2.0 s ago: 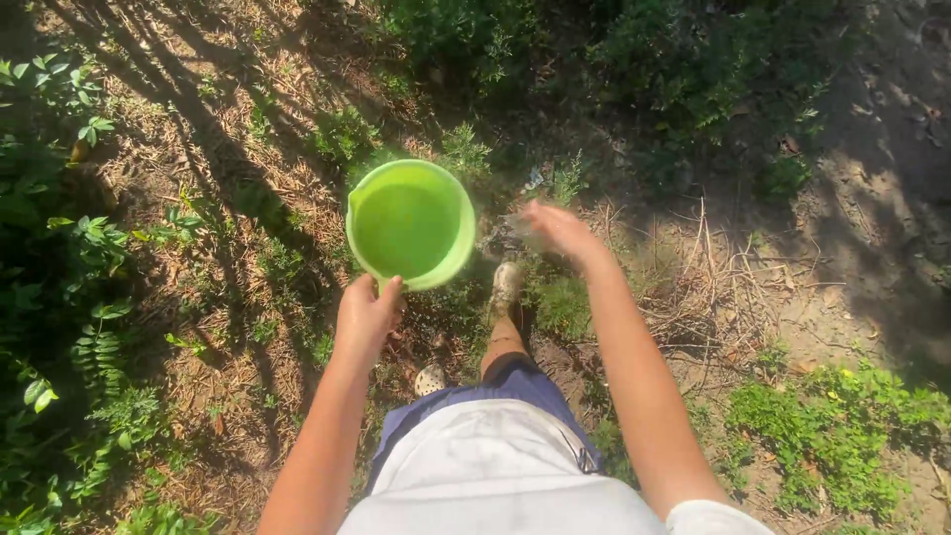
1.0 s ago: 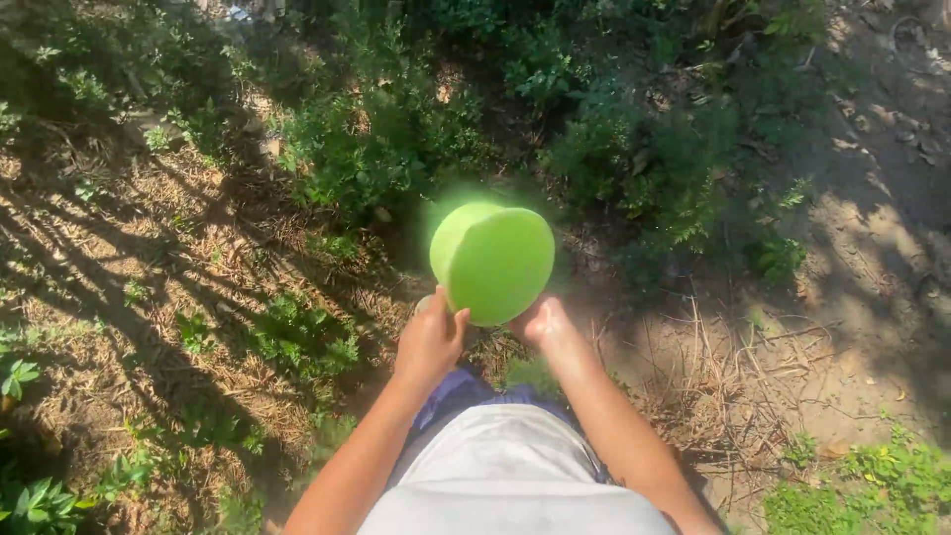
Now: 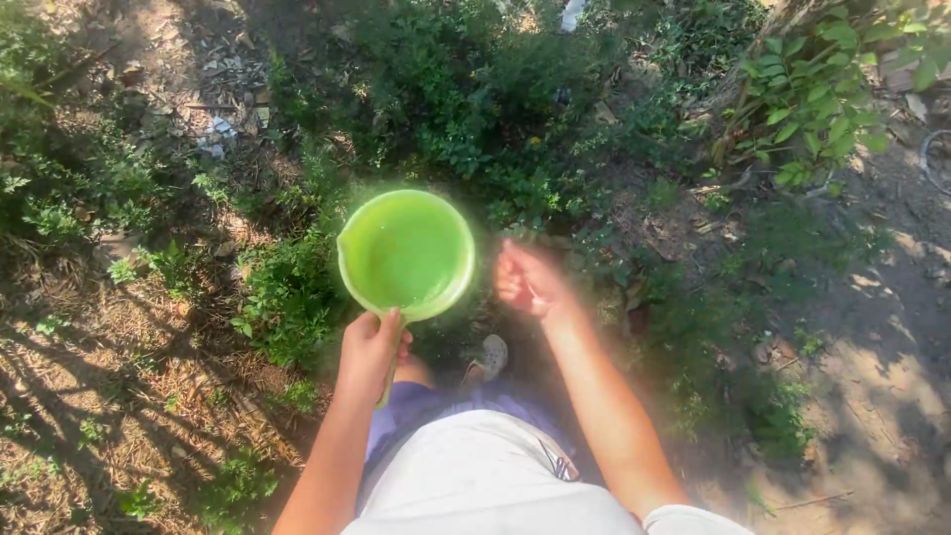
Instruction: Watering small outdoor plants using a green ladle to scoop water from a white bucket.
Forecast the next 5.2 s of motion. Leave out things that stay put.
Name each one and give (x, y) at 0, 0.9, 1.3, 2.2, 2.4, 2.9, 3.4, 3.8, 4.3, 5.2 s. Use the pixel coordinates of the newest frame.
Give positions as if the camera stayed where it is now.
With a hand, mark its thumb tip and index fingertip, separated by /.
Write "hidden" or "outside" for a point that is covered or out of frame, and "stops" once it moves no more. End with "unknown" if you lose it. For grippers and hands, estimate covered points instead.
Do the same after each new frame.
green plastic ladle: (406, 257) (475, 47) outside outside outside outside outside outside outside outside
left hand: (402, 314)/(407, 326) (450, 79)/(453, 96) outside outside outside outside outside outside outside outside
right hand: (516, 252)/(519, 270) (509, 66)/(496, 84) outside outside outside outside outside outside outside outside

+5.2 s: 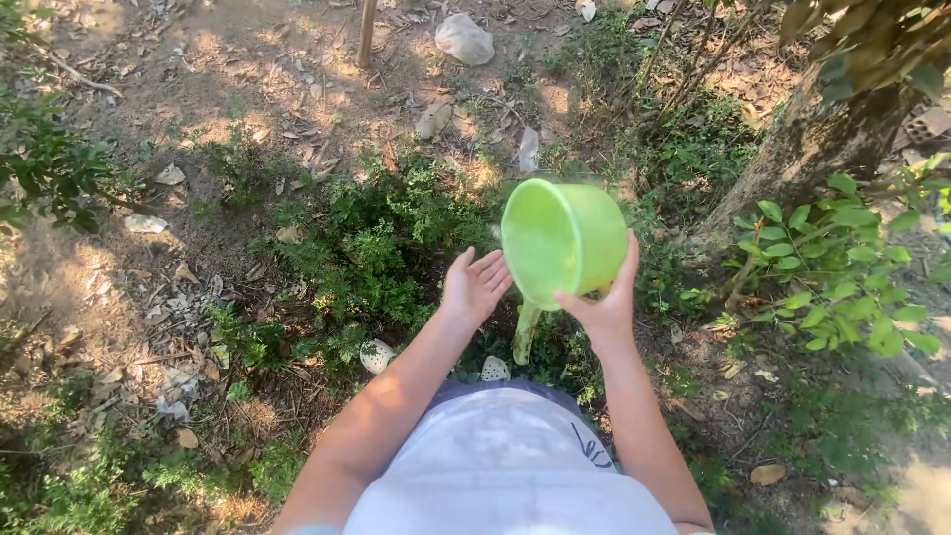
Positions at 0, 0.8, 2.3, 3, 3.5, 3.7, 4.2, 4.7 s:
green plastic ladle: (562, 244) (627, 249) (379, 228) (527, 266) (559, 252) (555, 250) (638, 247) (580, 252)
left hand: (472, 249)/(503, 252) (413, 218)/(388, 210) (390, 280)/(387, 296) (508, 312)/(507, 325) (489, 243)/(533, 248) (504, 256)/(535, 246) (479, 224)/(500, 230) (514, 290)/(527, 282)
right hand: (556, 295)/(625, 229) (665, 300)/(649, 256) (592, 257)/(600, 231) (558, 313)/(536, 290) (578, 285)/(637, 255) (560, 297)/(635, 257) (691, 280)/(668, 251) (621, 280)/(609, 258)

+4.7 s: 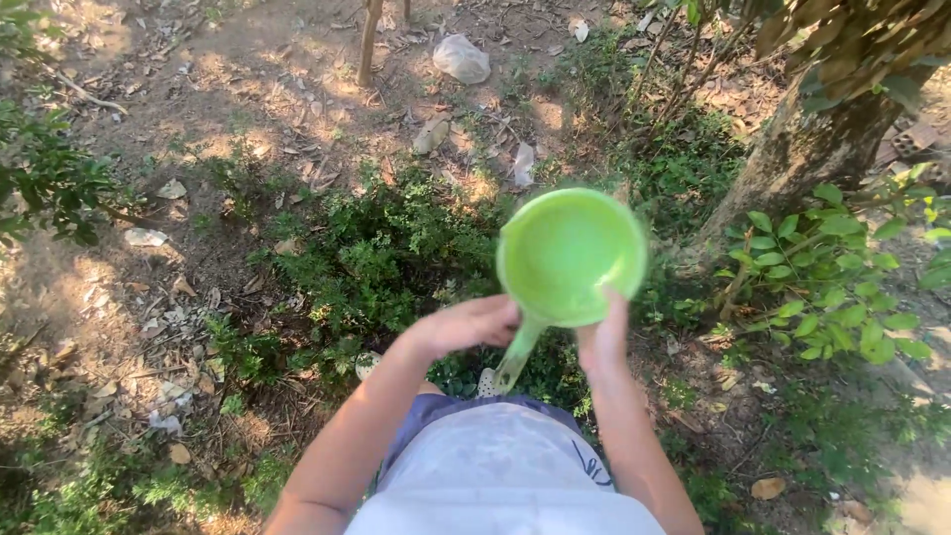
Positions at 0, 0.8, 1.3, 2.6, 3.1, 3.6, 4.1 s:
green plastic ladle: (571, 259) (554, 235) (432, 190) (521, 254) (481, 258) (435, 241) (457, 322)
left hand: (506, 295)/(519, 288) (495, 313)/(479, 263) (427, 289)/(394, 251) (465, 302)/(473, 294) (420, 301)/(432, 293) (373, 250)/(381, 253) (414, 292)/(409, 290)
right hand: (610, 285)/(599, 264) (544, 273)/(522, 270) (576, 220)/(539, 224) (564, 330)/(579, 298) (528, 293)/(540, 282) (464, 289)/(479, 284) (445, 379)/(456, 389)

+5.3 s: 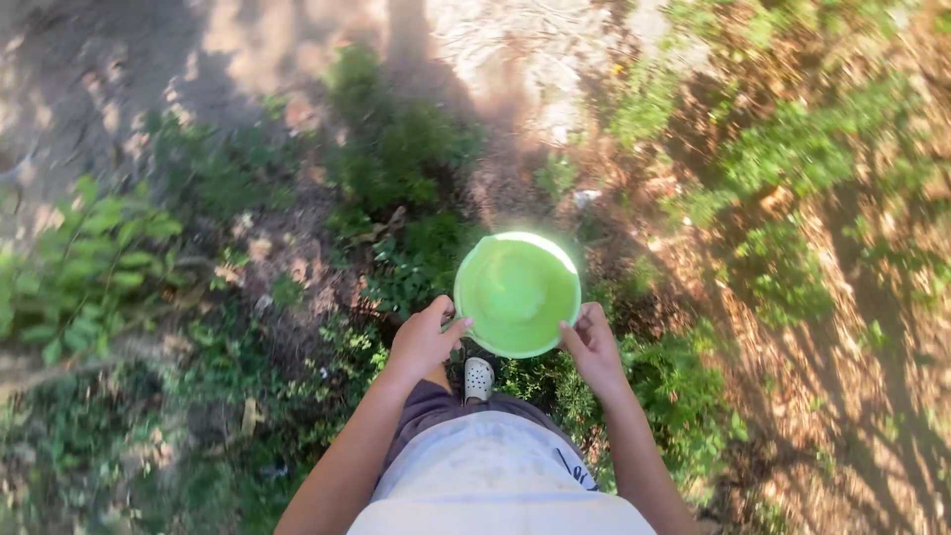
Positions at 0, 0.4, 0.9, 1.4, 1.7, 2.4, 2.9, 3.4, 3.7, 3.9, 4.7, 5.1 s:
green plastic ladle: (517, 294) (575, 233) (602, 98) (748, 56) outside outside outside outside outside outside outside outside
left hand: (469, 321)/(454, 319) (522, 245)/(506, 234) (553, 88)/(543, 92) (713, 37)/(700, 48) outside/(798, 9) outside outside outside outside outside outside outside
right hand: (561, 323)/(568, 320) (605, 268)/(611, 265) (624, 136)/(639, 130) (772, 95)/(779, 92) (896, 36)/(903, 36) outside outside outside outside outside outside outside

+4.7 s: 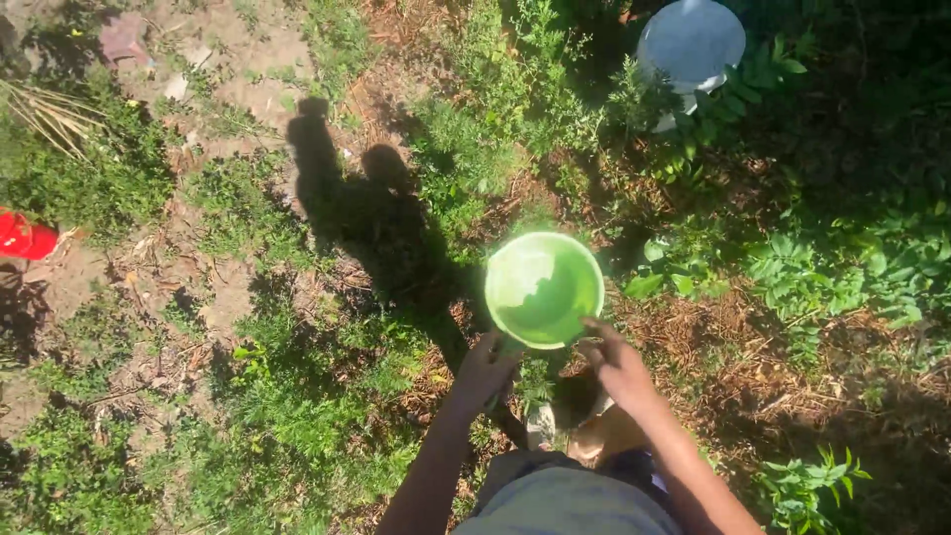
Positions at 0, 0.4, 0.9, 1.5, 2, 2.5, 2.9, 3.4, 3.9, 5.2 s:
green plastic ladle: (544, 290) (591, 200) (621, 89) outside (613, 4) (669, 16) (679, 61) (659, 103) hidden outside
white bucket: (689, 52) (689, 52) (689, 52) (689, 52) (689, 52) (689, 52) (689, 52) (684, 61) (673, 39) (699, 25)
left hand: (517, 353)/(514, 342) (581, 254)/(569, 251) (616, 127)/(601, 135) (571, 22)/(554, 30) (595, 30)/(587, 34) (662, 30)/(648, 40) (682, 73)/(666, 81) (654, 118)/(644, 115) (622, 133)/(619, 140) outside
right hand: (587, 350)/(582, 317) (648, 216)/(639, 207) (674, 106)/(680, 97) outside (752, 26)/(751, 28) (747, 47)/(748, 56) (740, 32)/(731, 40) (719, 67)/(729, 64) (687, 61)/(698, 49) (711, 24)/(692, 11)

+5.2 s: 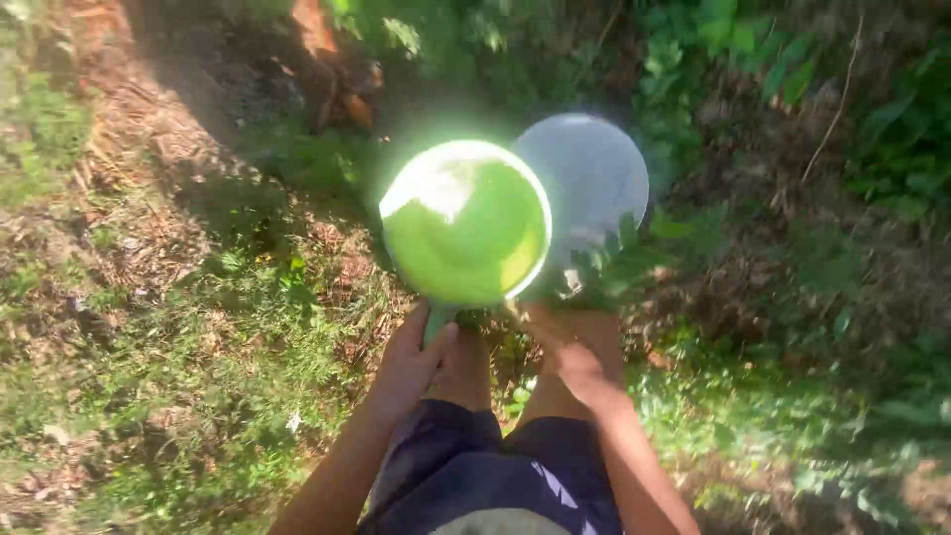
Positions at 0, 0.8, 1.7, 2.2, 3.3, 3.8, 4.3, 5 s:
green plastic ladle: (465, 224) outside outside outside outside outside outside outside
left hand: (454, 329)/(454, 309) outside outside outside outside outside outside outside
right hand: (556, 347)/(531, 312) (355, 474)/(343, 492) outside outside outside outside outside outside

